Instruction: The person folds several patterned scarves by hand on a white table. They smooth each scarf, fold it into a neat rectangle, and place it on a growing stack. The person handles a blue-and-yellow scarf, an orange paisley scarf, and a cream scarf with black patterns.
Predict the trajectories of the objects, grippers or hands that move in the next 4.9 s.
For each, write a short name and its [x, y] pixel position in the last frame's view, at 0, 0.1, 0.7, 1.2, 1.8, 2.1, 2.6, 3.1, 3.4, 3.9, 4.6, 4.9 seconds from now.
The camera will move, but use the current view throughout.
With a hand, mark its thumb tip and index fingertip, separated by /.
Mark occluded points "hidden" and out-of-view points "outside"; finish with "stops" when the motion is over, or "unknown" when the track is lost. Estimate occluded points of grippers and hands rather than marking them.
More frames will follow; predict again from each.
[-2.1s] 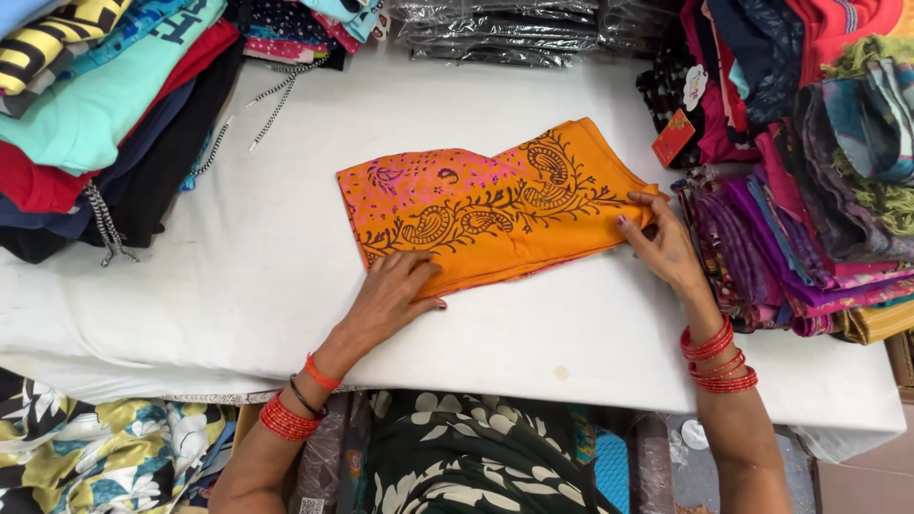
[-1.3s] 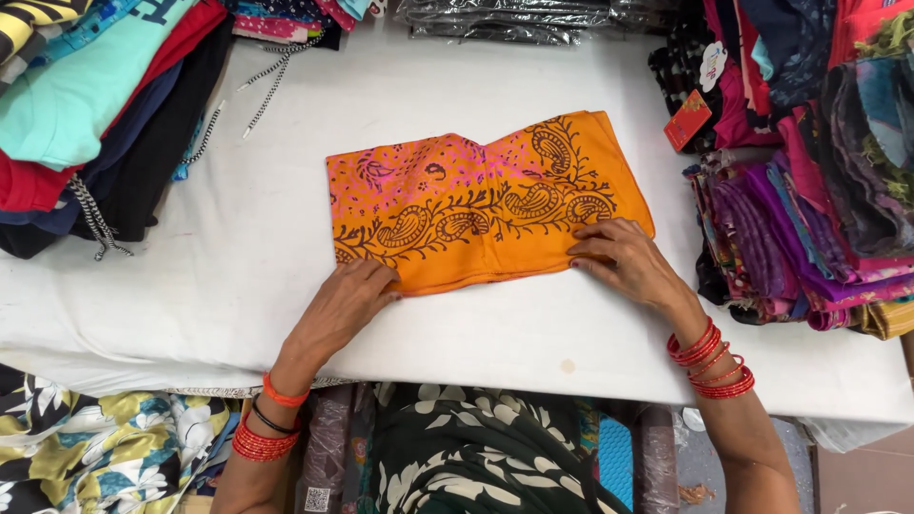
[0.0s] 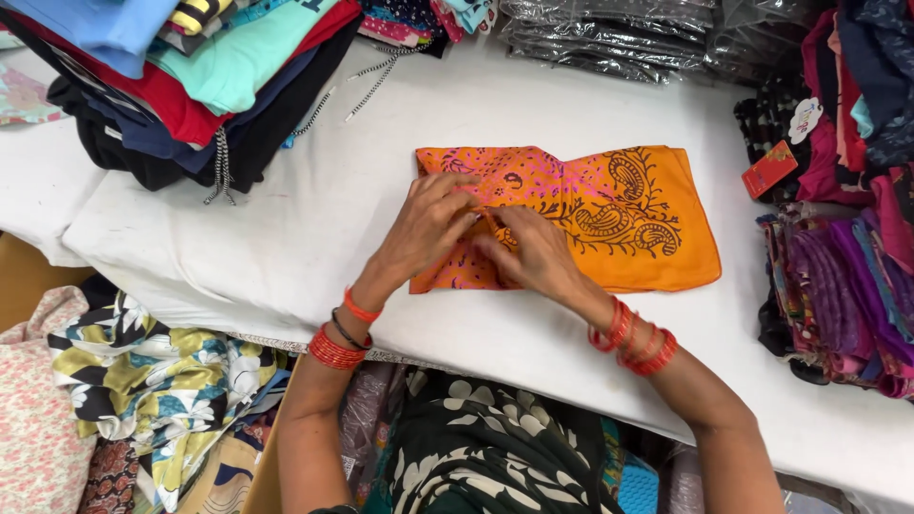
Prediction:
orange and pink paisley scarf: [560, 220] [562, 218] [652, 147] [624, 186] [561, 219] [563, 218] [580, 212] [580, 212] [584, 211] [576, 213] [568, 218] [578, 219]
left hand: [471, 219]/[470, 202] [471, 214]/[459, 183] [394, 193]/[389, 172] outside [453, 61]/[452, 41] [452, 122]/[448, 81] [422, 294]/[414, 262] [415, 296]/[415, 277] [405, 314]/[422, 297] [432, 262]/[434, 258] [431, 179]/[438, 136] [407, 257]/[420, 241]
right hand: [486, 239]/[494, 207] [509, 195]/[512, 185] outside unknown

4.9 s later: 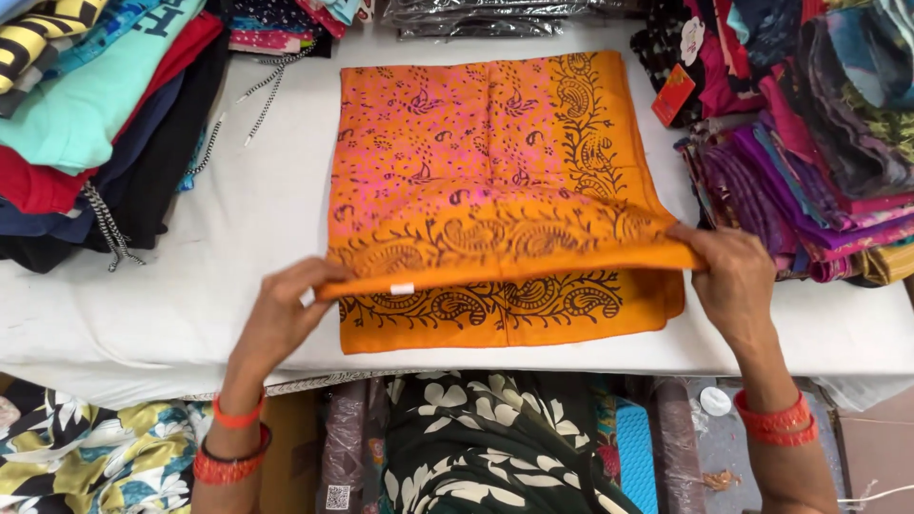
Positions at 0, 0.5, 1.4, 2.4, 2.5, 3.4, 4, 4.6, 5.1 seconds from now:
left hand: [337, 290]/[346, 270] [341, 340]/[354, 321] [499, 260]/[489, 211] [482, 197]/[467, 155] [451, 194]/[436, 151] [428, 99]/[420, 70] [421, 80]/[409, 53] [476, 78]/[464, 68] [420, 88]/[407, 60]
right hand: [700, 249]/[675, 226] [677, 288]/[653, 262] [511, 276]/[517, 219] [518, 196]/[526, 156] [556, 176]/[567, 142] [559, 86]/[570, 57] [567, 65]/[586, 34] [517, 79]/[525, 56] [581, 72]/[593, 46]

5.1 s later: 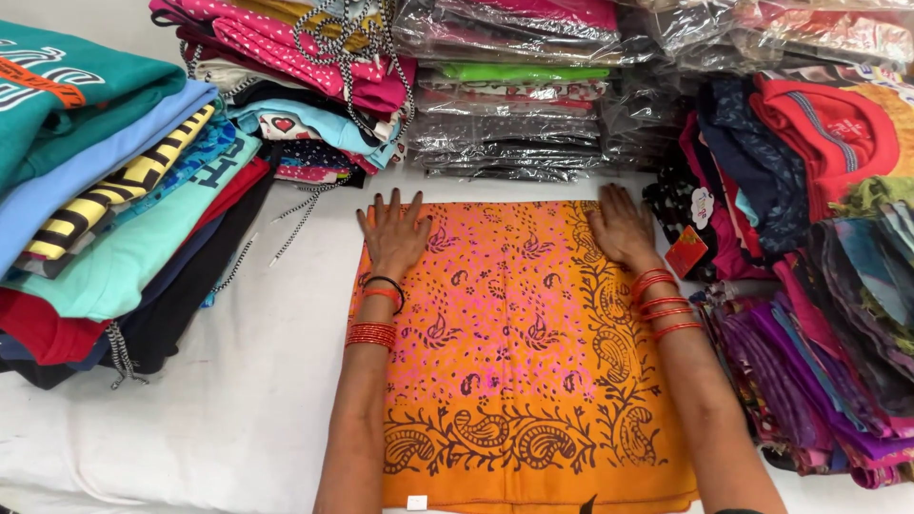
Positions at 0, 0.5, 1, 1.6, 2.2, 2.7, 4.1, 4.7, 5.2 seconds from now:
orange and pink paisley scarf: [511, 350] [511, 350] [511, 350] [511, 350] [511, 350] [511, 350] [486, 349] [487, 343] [490, 332]
left hand: [429, 220]/[420, 193] [456, 218]/[438, 183] [419, 282]/[408, 248] [478, 328]/[466, 288] [379, 398]/[365, 349] [475, 460]/[475, 403] [375, 508]/[384, 488] [382, 426]/[386, 418] [359, 422]/[379, 400]
right hand: [585, 212]/[597, 188] [564, 212]/[581, 187] [582, 277]/[600, 245] [498, 337]/[510, 297] [611, 392]/[631, 344] [509, 459]/[516, 398] outside/[590, 479] [542, 499]/[546, 436] [639, 468]/[618, 434]

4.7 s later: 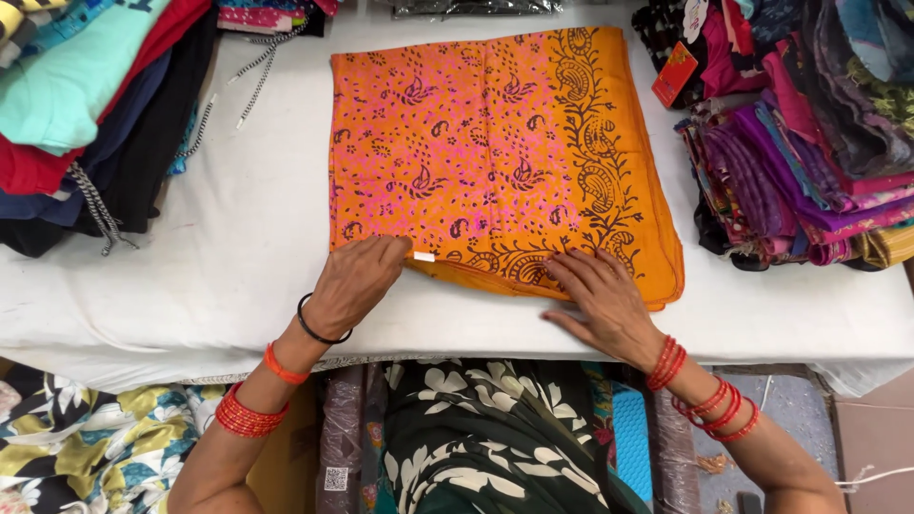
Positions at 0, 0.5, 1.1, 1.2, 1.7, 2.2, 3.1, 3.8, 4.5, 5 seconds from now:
orange and pink paisley scarf: [493, 168] [495, 161] [495, 155] [496, 155] [494, 161] [494, 209] [487, 208] [482, 186] stops
left hand: [394, 260]/[398, 252] [372, 258]/[389, 235] [374, 237]/[380, 220] [381, 238]/[381, 219] [356, 284]/[362, 258] [337, 350]/[350, 335] [331, 170]/[334, 167] [351, 139]/[348, 116] [459, 184]/[456, 143] [437, 185]/[420, 146]
right hand: [549, 314]/[552, 260] [638, 288]/[619, 258] [653, 253]/[636, 226] [654, 253]/[639, 225] [672, 257]/[658, 237] [694, 303]/[677, 289] [643, 150]/[642, 141] [613, 117]/[623, 84] [549, 149]/[569, 109] [579, 146]/[608, 102]

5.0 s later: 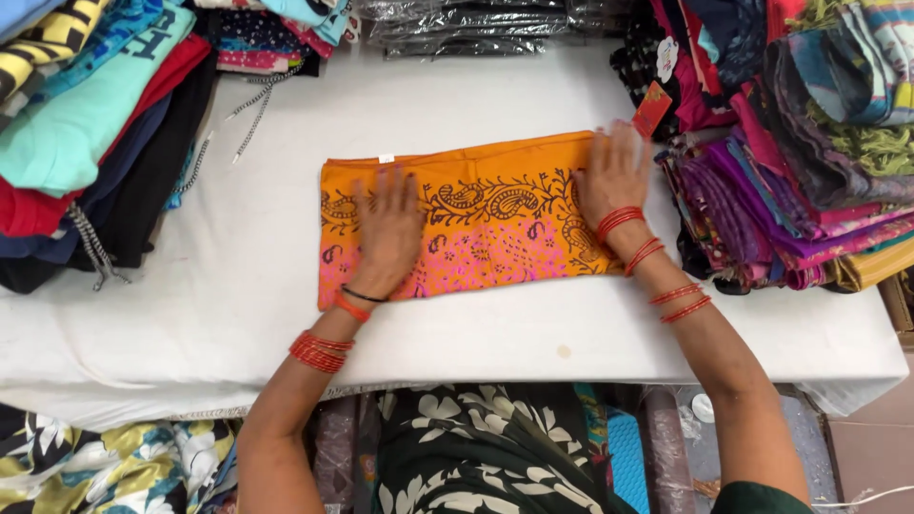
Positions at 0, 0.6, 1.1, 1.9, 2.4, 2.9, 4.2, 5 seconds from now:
orange and pink paisley scarf: [471, 218] [471, 218] [471, 218] [471, 218] [473, 227] [481, 233] [428, 240] [424, 247]
left hand: [428, 216]/[412, 178] [378, 276]/[365, 234] [427, 268]/[404, 220] [486, 301]/[478, 255] [623, 272]/[619, 240] [629, 240]/[622, 235] [444, 269]/[446, 246] [370, 306]/[361, 296]
right hand: [564, 175]/[591, 134] [584, 235]/[599, 194] [549, 246]/[559, 201] [612, 256]/[656, 217] [642, 231]/[657, 200] [622, 202]/[626, 174] [442, 149]/[431, 149] [460, 153]/[449, 117]

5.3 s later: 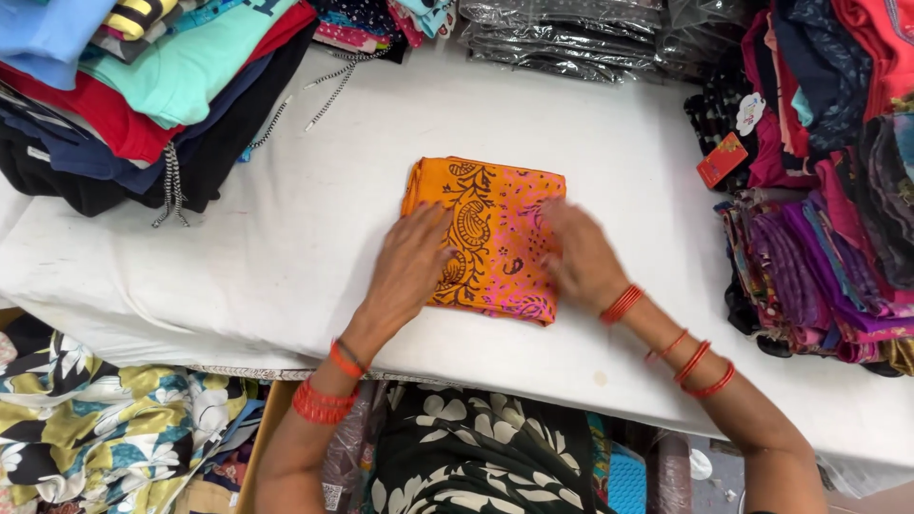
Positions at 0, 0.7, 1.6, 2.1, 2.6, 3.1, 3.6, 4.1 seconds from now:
orange and pink paisley scarf: [483, 238] [483, 238] [477, 245] [486, 242] [560, 266] [561, 283] [568, 270] [569, 263]
left hand: [446, 247]/[440, 211] [475, 215]/[472, 180] [517, 253]/[505, 219] [542, 324]/[550, 310] [490, 348]/[500, 344] [488, 371]/[494, 348] [498, 345]/[503, 331] [510, 310]/[518, 294]
right hand: [548, 257]/[549, 207] [509, 270]/[502, 227] [543, 194]/[558, 175] [541, 198]/[560, 192] [642, 323]/[643, 291] [627, 372]/[619, 320] [628, 347]/[628, 290] [623, 317]/[608, 269]

